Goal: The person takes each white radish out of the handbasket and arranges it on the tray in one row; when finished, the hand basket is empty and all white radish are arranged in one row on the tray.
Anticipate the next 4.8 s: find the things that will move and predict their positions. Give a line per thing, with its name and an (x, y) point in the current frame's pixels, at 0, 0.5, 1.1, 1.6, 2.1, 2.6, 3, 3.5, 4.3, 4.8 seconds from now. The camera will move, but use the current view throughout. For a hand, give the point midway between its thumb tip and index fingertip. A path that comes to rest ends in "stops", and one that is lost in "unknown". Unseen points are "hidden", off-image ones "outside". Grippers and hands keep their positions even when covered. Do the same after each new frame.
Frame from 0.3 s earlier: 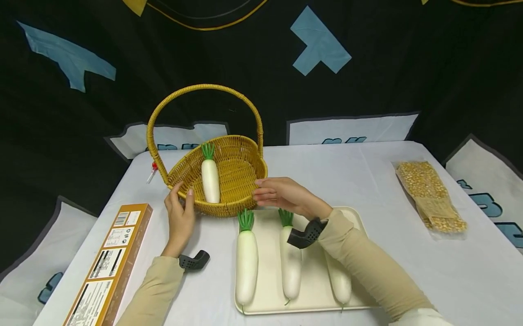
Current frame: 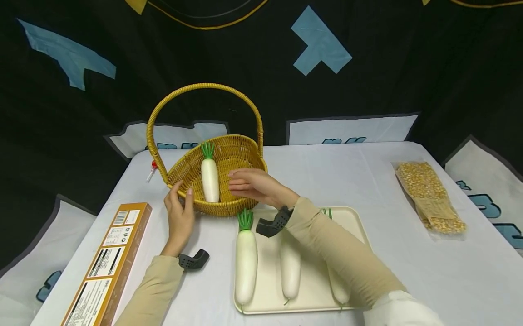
right hand: (225, 175) (207, 167) (206, 173) (205, 180) (205, 177) (202, 180) (206, 179) (204, 177) (202, 174) (202, 169)

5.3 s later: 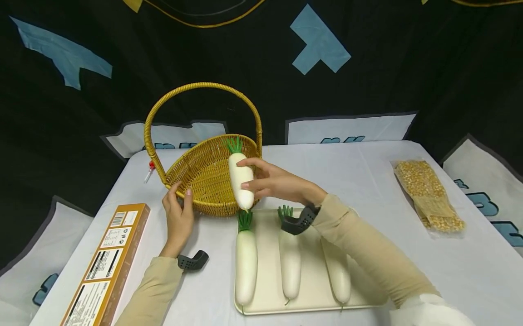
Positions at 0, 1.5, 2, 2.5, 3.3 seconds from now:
white radish with green top: (241, 178) (370, 253) (366, 257) stops
left hand: (180, 186) (180, 186) (180, 186) (180, 186) (171, 177)
right hand: (236, 177) (360, 252) (356, 255) (361, 248) (365, 231)

